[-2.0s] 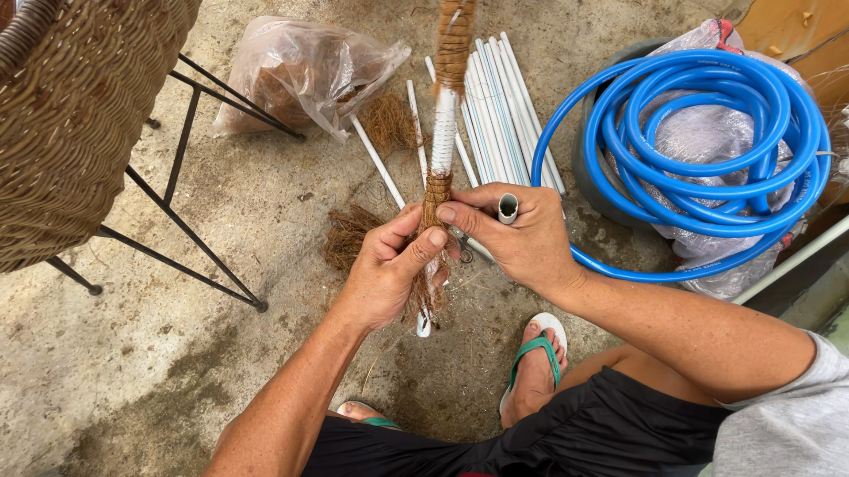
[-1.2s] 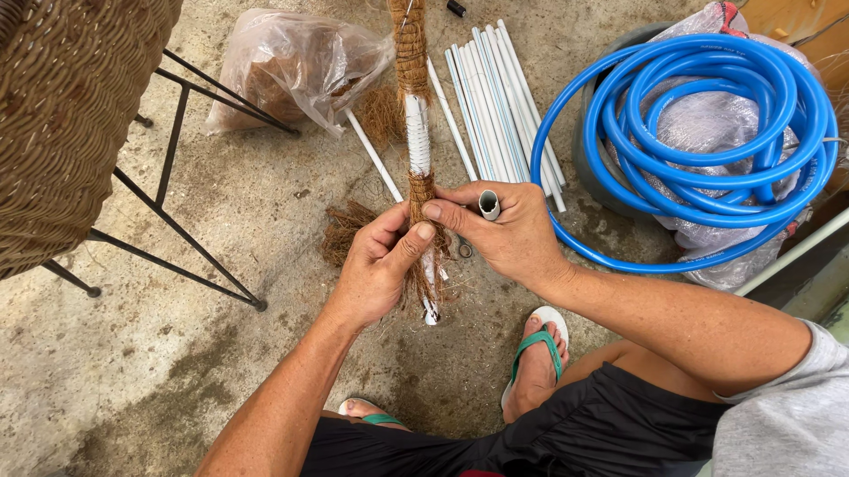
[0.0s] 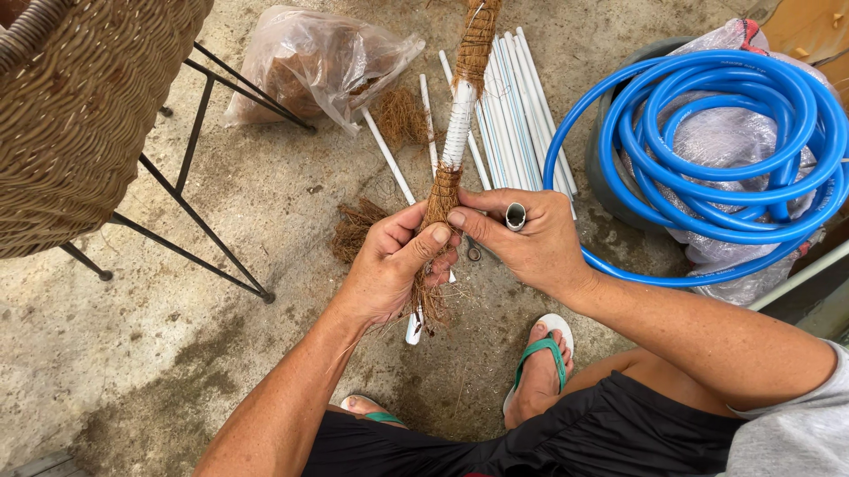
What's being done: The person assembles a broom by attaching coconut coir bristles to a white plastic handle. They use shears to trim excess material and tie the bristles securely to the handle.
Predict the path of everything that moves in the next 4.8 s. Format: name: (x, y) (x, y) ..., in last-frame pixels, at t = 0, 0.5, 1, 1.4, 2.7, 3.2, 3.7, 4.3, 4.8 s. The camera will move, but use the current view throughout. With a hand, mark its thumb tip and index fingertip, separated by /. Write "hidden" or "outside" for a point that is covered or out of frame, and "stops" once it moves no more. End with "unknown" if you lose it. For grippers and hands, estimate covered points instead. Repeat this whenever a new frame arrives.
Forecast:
white pole wrapped in coconut coir: (458, 127) (472, 130) (471, 131) (467, 132) (496, 168) (514, 228) (512, 298) (504, 305) (495, 300)
short gray pipe spool: (515, 216) (518, 221) (516, 221) (513, 221) (460, 297) (460, 317) (491, 272) (486, 232) (454, 231)
left hand: (443, 229)/(459, 219) (459, 240)/(465, 208) (432, 222)/(452, 198) (455, 231)/(459, 195) (425, 237)/(415, 206) (423, 257)/(433, 232) (438, 291)/(451, 271) (425, 296)/(429, 272) (399, 300)/(412, 282)
right hand: (463, 218)/(460, 201) (463, 221)/(461, 204) (462, 220)/(463, 201) (463, 220)/(460, 201) (452, 295)/(467, 283) (474, 293)/(476, 289) (483, 289)/(490, 266) (459, 264)/(493, 255) (433, 259)/(460, 257)

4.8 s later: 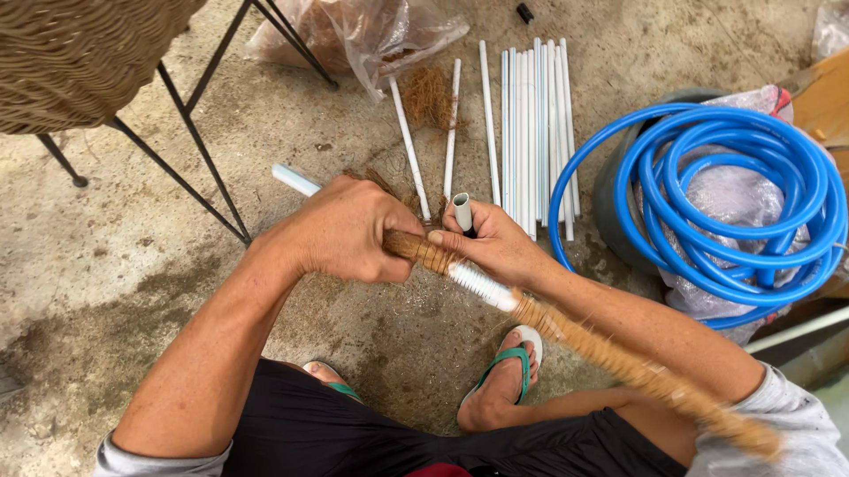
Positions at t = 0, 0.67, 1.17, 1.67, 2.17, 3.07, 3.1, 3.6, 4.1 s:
white pole wrapped in coconut coir: (488, 289) (514, 135) (507, 123) (527, 159) (552, 145) (592, 99) (585, 103) (670, 57) (516, 136)
short gray pipe spool: (463, 212) (491, 178) (483, 174) (513, 170) (522, 166) (545, 155) (542, 156) hidden hidden
left hand: (393, 267)/(410, 253) (444, 187)/(452, 202) (437, 191)/(448, 168) (467, 217)/(476, 180) (485, 175)/(484, 152) (495, 195)/(498, 146) (496, 194)/(498, 144) (388, 120)/(372, 67) (459, 182)/(454, 144)
right hand: (435, 235)/(462, 240) (465, 185)/(463, 199) (462, 196)/(461, 201) (485, 172)/(474, 180) (495, 169)/(496, 178) (502, 168)/(491, 170) (500, 167)/(490, 170) (535, 117)/(538, 126) (458, 173)/(460, 180)

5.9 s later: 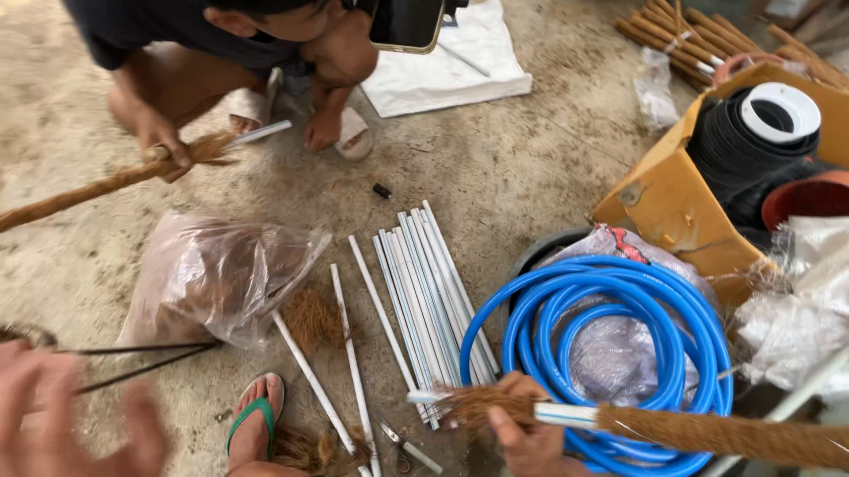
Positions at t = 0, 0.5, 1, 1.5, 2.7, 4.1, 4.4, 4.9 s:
white pole wrapped in coconut coir: (578, 416) (590, 454) hidden hidden (562, 248) outside outside outside
short gray pipe spool: hidden hidden hidden hidden (526, 305) outside outside outside
right hand: (494, 416)/(508, 414) (539, 424)/(547, 421) (533, 439)/(553, 432) (510, 448)/(525, 446) (492, 313)/(484, 320) outside outside outside

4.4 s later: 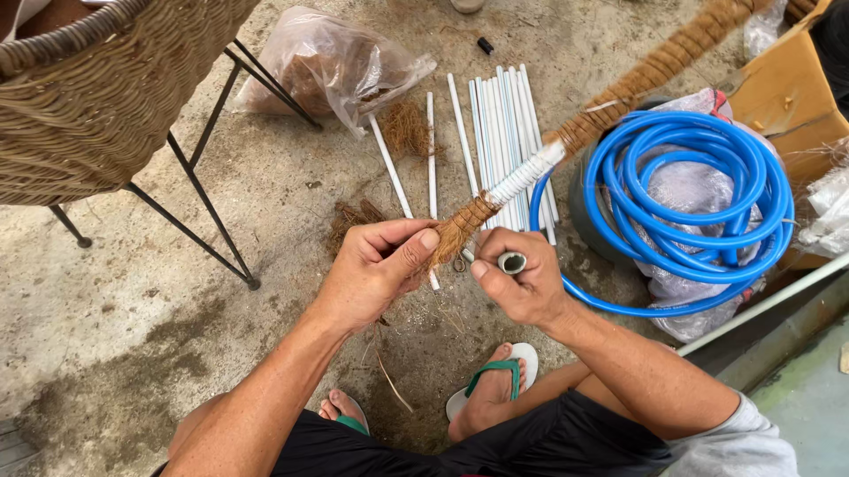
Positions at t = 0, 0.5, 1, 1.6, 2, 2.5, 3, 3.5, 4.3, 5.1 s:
white pole wrapped in coconut coir: (532, 168) (576, 213) (579, 222) (562, 207) (542, 190) (538, 217) (497, 286) (518, 322) (469, 218) (471, 217)
short gray pipe spool: (512, 264) (542, 270) (552, 278) (548, 270) (540, 284) (499, 330) (514, 333) (494, 264) (439, 251) (431, 316)
left hand: (433, 237)/(449, 232) (472, 265)/(477, 247) (492, 280)/(491, 267) (493, 273)/(494, 269) (476, 260)/(475, 256) (467, 259)/(461, 246) (463, 296)/(472, 289) (446, 320)/(440, 314) (384, 265)/(386, 258) (403, 254)/(398, 253)
right hand: (478, 268)/(495, 276) (494, 269)/(490, 238) (510, 271)/(502, 268) (513, 265)/(501, 261) (508, 279)/(521, 298) (485, 324)/(513, 319) (502, 305)/(519, 307) (468, 286)/(499, 278) (418, 262)/(426, 278) (419, 322)/(442, 313)

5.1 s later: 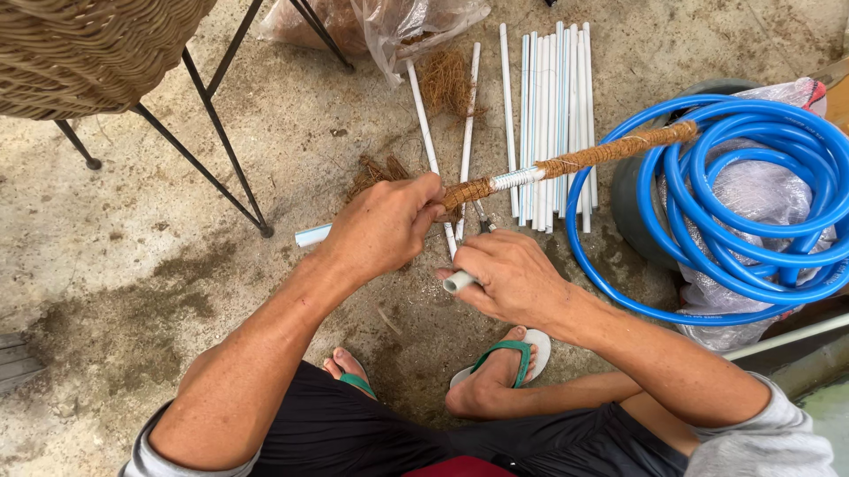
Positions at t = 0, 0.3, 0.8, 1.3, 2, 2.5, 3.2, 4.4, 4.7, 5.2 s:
white pole wrapped in coconut coir: (520, 176) (522, 209) (535, 275) (517, 300) (513, 177) (502, 140) (499, 139) (491, 309) (475, 301) (505, 149)
short gray pipe spool: (459, 281) (465, 296) (503, 186) (461, 239) (463, 208) (467, 218) (440, 262) (441, 231) (430, 234) (463, 202)
left hand: (437, 210)/(431, 208) (437, 221)/(445, 223) (438, 268)/(435, 260) (411, 275)/(407, 270) (408, 210)/(405, 206) (421, 202)/(411, 190) (422, 194)/(403, 187) (394, 281)/(386, 271) (380, 264)/(378, 254) (425, 218)/(404, 198)
right hand: (445, 286)/(471, 279) (479, 286)/(482, 276) (470, 218)/(510, 207) (449, 259)/(455, 268) (443, 217)/(440, 227) (436, 220)/(448, 236) (420, 258)/(450, 259) (418, 256)/(446, 259) (407, 250)/(410, 258) (435, 207)/(438, 216)

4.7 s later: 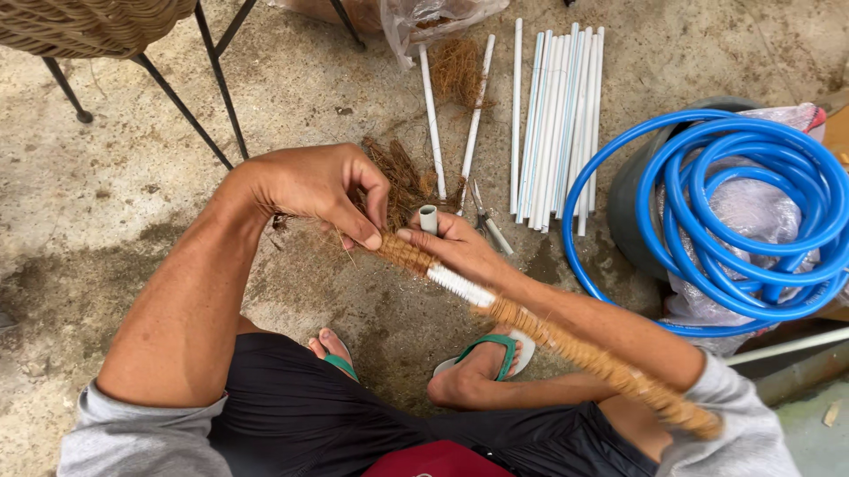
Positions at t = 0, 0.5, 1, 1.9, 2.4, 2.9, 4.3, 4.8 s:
white pole wrapped in coconut coir: (467, 289) (512, 138) (499, 115) (500, 105) (549, 104) (585, 118) (525, 88) (503, 82)
short gray pipe spool: (428, 220) (464, 190) (458, 198) (469, 168) (527, 170) (571, 175) (513, 159) (493, 159)
small tuft of brown coir: hidden hidden hidden hidden hidden (390, 207) (474, 163) (454, 170)
left hand: (376, 243)/(375, 233) (425, 201)/(406, 179) (425, 184)/(410, 171) (420, 182)/(406, 167) (402, 186)/(395, 180) (411, 199)/(399, 199) (460, 203)/(465, 200) (451, 185)/(445, 160)
right hand: (403, 233)/(406, 242) (436, 192)/(437, 202) (432, 198)/(440, 210) (433, 159)/(426, 154) (490, 162)/(486, 156) (537, 167)/(536, 163) (476, 158)/(474, 148) (455, 157)/(450, 151)

